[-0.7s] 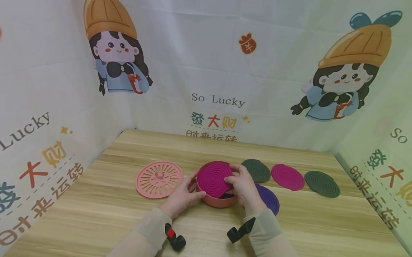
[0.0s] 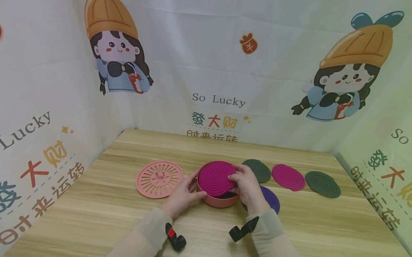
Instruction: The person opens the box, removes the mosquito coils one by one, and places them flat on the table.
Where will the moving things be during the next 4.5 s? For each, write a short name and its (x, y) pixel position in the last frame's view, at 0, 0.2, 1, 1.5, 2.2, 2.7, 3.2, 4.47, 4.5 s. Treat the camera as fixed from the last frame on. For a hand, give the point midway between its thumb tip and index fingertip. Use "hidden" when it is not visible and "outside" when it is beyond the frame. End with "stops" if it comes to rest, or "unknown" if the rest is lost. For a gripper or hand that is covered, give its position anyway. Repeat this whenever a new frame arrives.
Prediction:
magenta mosquito coil: (217, 178) (217, 178) (218, 176) (227, 175) (247, 178) (264, 183) (276, 188) (301, 202) (301, 202)
right hand: (224, 167) (225, 167) (227, 166) (234, 166) (252, 169) (267, 175) (278, 179) (300, 190) (300, 191)

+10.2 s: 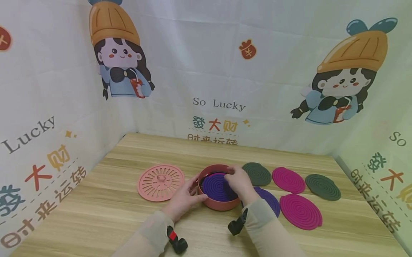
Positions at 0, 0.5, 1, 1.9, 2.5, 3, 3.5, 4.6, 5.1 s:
purple mosquito coil: (220, 187) (219, 186) (219, 186) (220, 185) (220, 185) (219, 184) (220, 183) (243, 181) (266, 184)
right hand: (220, 169) (221, 167) (223, 169) (222, 170) (222, 172) (221, 172) (224, 171) (246, 172) (267, 176)

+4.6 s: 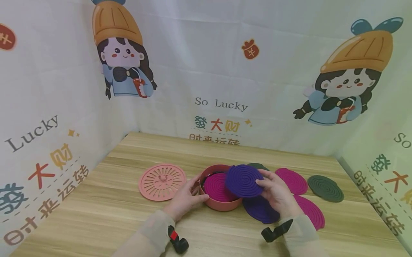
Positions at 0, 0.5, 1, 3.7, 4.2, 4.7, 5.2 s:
purple mosquito coil: (245, 181) (268, 185) (293, 191) hidden (349, 222) stops
right hand: (248, 172) (270, 176) (293, 183) unknown

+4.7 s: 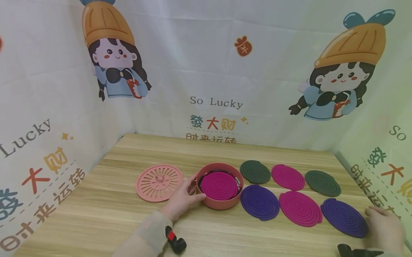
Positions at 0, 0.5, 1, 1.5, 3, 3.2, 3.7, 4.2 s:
right hand: (353, 204) (316, 179) (267, 165) (236, 162) (219, 169) stops

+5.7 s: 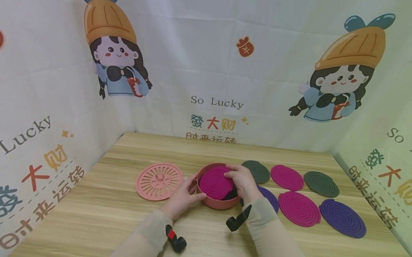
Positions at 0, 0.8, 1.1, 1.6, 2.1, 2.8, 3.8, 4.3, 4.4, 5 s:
magenta mosquito coil: (216, 183) (218, 180) (224, 178) (237, 179) (258, 187) (282, 209) (289, 238) (288, 240) stops
right hand: (218, 167) (221, 166) (227, 164) (239, 166) (257, 173) (279, 192) (283, 218) (279, 219) (277, 219) (281, 217)

